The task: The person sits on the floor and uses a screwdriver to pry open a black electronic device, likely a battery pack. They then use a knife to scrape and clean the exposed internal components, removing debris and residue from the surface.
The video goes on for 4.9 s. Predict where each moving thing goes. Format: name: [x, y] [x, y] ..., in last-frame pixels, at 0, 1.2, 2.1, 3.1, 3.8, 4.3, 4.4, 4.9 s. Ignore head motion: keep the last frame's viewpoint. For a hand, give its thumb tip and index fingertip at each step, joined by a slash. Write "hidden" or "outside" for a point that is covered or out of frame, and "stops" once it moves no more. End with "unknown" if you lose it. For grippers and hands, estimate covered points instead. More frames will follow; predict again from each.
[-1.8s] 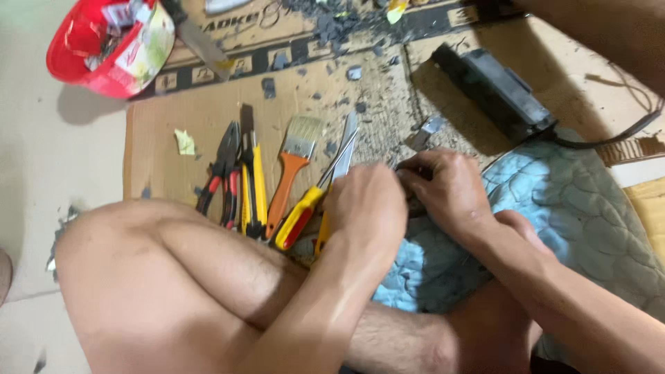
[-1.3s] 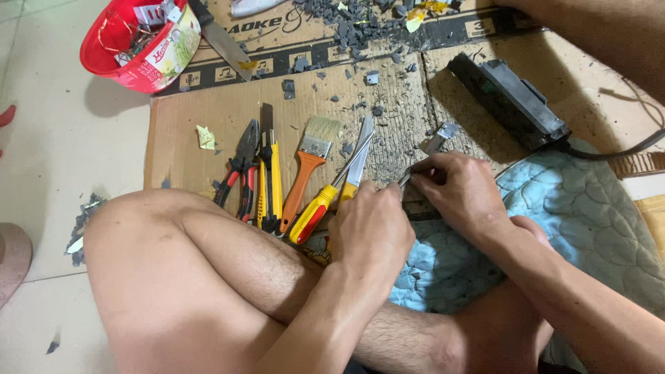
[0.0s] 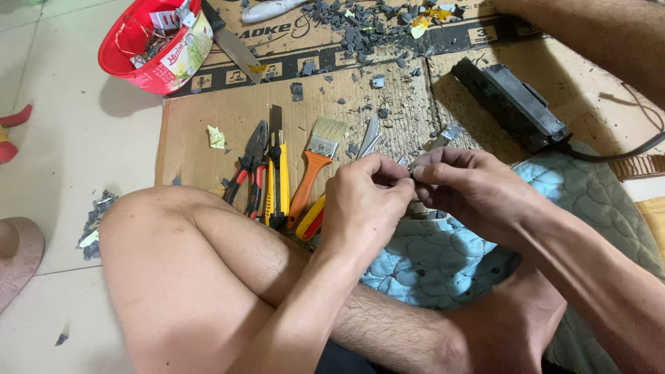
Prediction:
left hand: [405, 185]/[407, 179] [405, 193]/[403, 187] [406, 198]/[406, 190] [410, 198]/[410, 189] stops
right hand: [412, 172]/[412, 171] [407, 177]/[412, 183] [411, 170]/[410, 188] [412, 180]/[414, 198] [415, 176]/[415, 193] [420, 174]/[425, 196] stops

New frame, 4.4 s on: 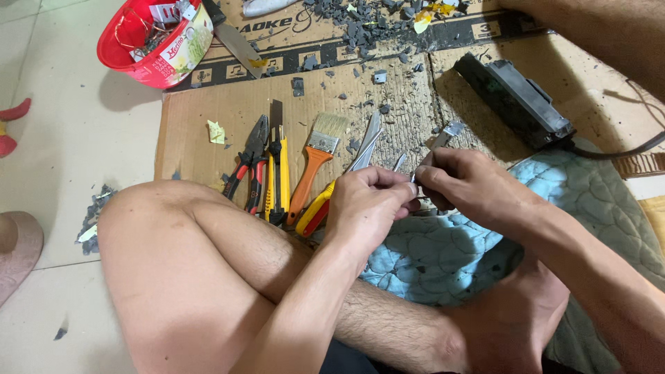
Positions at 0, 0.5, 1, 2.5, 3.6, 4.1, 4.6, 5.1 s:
yellow and red screwdriver: [328, 191] [328, 191] [328, 191] [351, 171] [390, 220] [392, 225] [388, 234] [397, 250]
small electronic component with metal plate: [414, 179] [411, 181] [410, 177] [440, 149] stops
left hand: [415, 192]/[412, 184] [412, 191]/[411, 185] [400, 180]/[404, 179] [346, 187]/[334, 180] [401, 223]/[392, 209] [402, 226]/[392, 216] [409, 222]/[393, 225] [399, 214]/[417, 231]
right hand: [418, 172]/[424, 195] [416, 178]/[423, 193] [412, 172]/[405, 185] [451, 151]/[437, 148] [449, 151]/[433, 143] [448, 152]/[436, 147] [444, 156]/[431, 147] [446, 155]/[443, 153]

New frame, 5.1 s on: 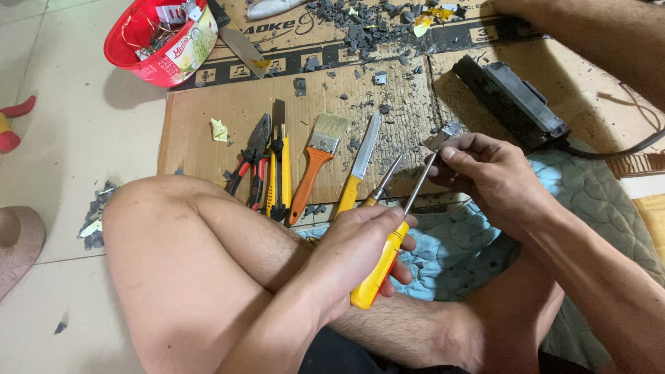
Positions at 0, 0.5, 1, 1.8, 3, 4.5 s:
yellow and red screwdriver: [400, 231] [395, 208] [410, 228] [408, 233] [365, 181] [407, 195]
small electronic component with metal plate: [437, 152] [439, 150] [441, 146] [432, 152] [432, 156] [423, 169]
left hand: [400, 208]/[417, 226] [395, 209]/[403, 225] [443, 217]/[410, 216] [417, 209]/[426, 214] [372, 176]/[373, 175] [401, 198]/[408, 191]
right hand: [445, 153]/[442, 152] [447, 151]/[435, 144] [450, 150]/[446, 139] [439, 156]/[439, 140] [434, 163]/[428, 142] [423, 175]/[418, 163]

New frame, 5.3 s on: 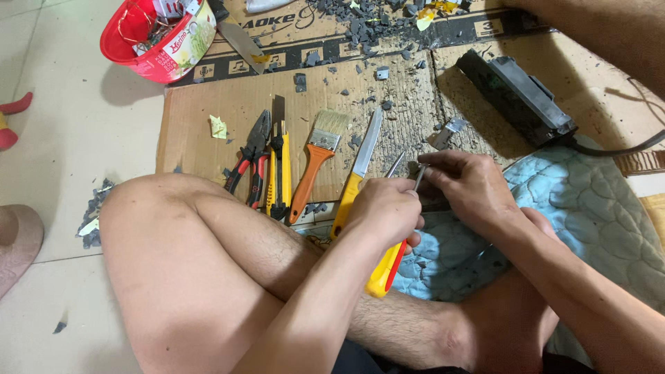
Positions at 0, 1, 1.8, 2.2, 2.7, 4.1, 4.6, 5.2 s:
yellow and red screwdriver: [401, 226] [351, 164] [329, 177] stops
small electronic component with metal plate: [425, 166] [405, 157] [385, 169] [375, 171] [390, 157] [408, 151] [413, 166] [410, 172]
left hand: [413, 198]/[413, 188] [360, 181]/[350, 162] [379, 160]/[382, 163] [368, 167]/[381, 180] [271, 111]/[274, 111] [352, 191]/[344, 179] [383, 202]/[374, 200] [394, 202]/[399, 189]
right hand: [426, 172]/[420, 156] [410, 167]/[412, 158] [375, 176]/[383, 166] [378, 169]/[373, 172] [388, 168]/[385, 152] [413, 157]/[417, 148] [420, 166]/[421, 159] [416, 174]/[418, 164]

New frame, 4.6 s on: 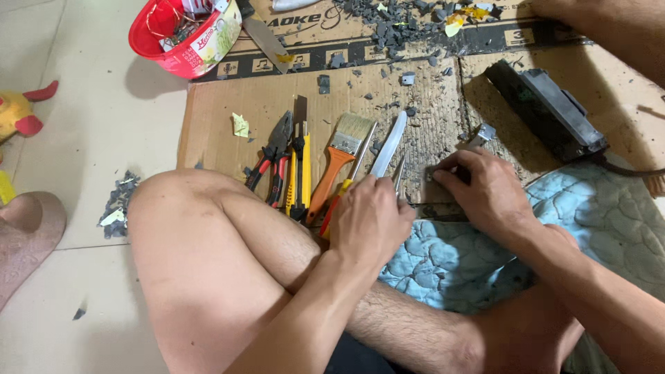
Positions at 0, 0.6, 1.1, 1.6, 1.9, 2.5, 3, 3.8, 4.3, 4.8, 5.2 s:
wooden-handled screwdriver: [397, 184] [421, 184] [420, 185] [420, 187] [421, 182] [417, 184] [413, 181] [408, 178] [389, 183] [387, 208] [387, 208]
small electronic component with metal plate: [430, 172] [427, 178] [448, 162] [426, 180] [426, 175] [422, 171] [427, 169] [417, 168] [424, 168] [442, 153] [433, 165]
left hand: [399, 208]/[391, 206] [412, 210]/[417, 196] [405, 210]/[414, 194] [410, 212]/[415, 196] [410, 203]/[414, 189] [409, 196]/[412, 183] [419, 188]/[417, 188] [401, 188]/[406, 180] [383, 191]/[385, 173] [353, 179]/[358, 167] [372, 187]/[369, 167]
right hand: [438, 173]/[439, 166] [434, 181]/[436, 170] [446, 174]/[447, 154] [433, 181]/[433, 168] [423, 180]/[438, 170] [423, 177]/[431, 170] [427, 179]/[431, 168] [426, 175]/[435, 168] [430, 178]/[434, 167] [435, 160]/[435, 146] [432, 170]/[430, 159]

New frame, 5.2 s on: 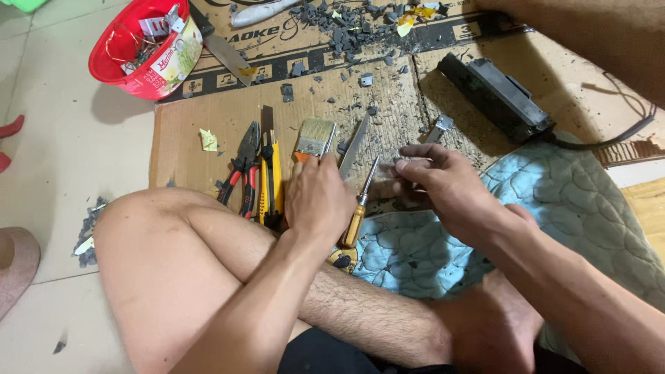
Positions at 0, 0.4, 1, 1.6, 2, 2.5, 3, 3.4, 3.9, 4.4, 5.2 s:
yellow-handled knife: [344, 172] [381, 172] [373, 185] [388, 170] [383, 168] [374, 174] [388, 173] [386, 169] [381, 183] [395, 171] [390, 175]
small electronic component with metal plate: [399, 160] [397, 151] [399, 150] [407, 149] [406, 146] [413, 153] [418, 152] [414, 143] [412, 136] [420, 135] [422, 132]
left hand: [343, 186]/[339, 167] [394, 161]/[392, 155] [389, 159]/[390, 150] [403, 161]/[397, 141] [403, 163]/[395, 142] [402, 167]/[401, 142] [413, 166]/[404, 144] [413, 165]/[406, 145] [397, 146]/[410, 140] [411, 159]/[405, 136] [418, 155]/[413, 134]
right hand: [398, 165]/[397, 154] [397, 158]/[393, 156] [399, 147]/[391, 147] [418, 146]/[409, 149] [414, 144]/[407, 151] [420, 149]/[414, 158] [419, 139]/[416, 156] [417, 139]/[416, 147] [416, 129]/[412, 142] [429, 125]/[424, 138] [427, 124]/[419, 136]

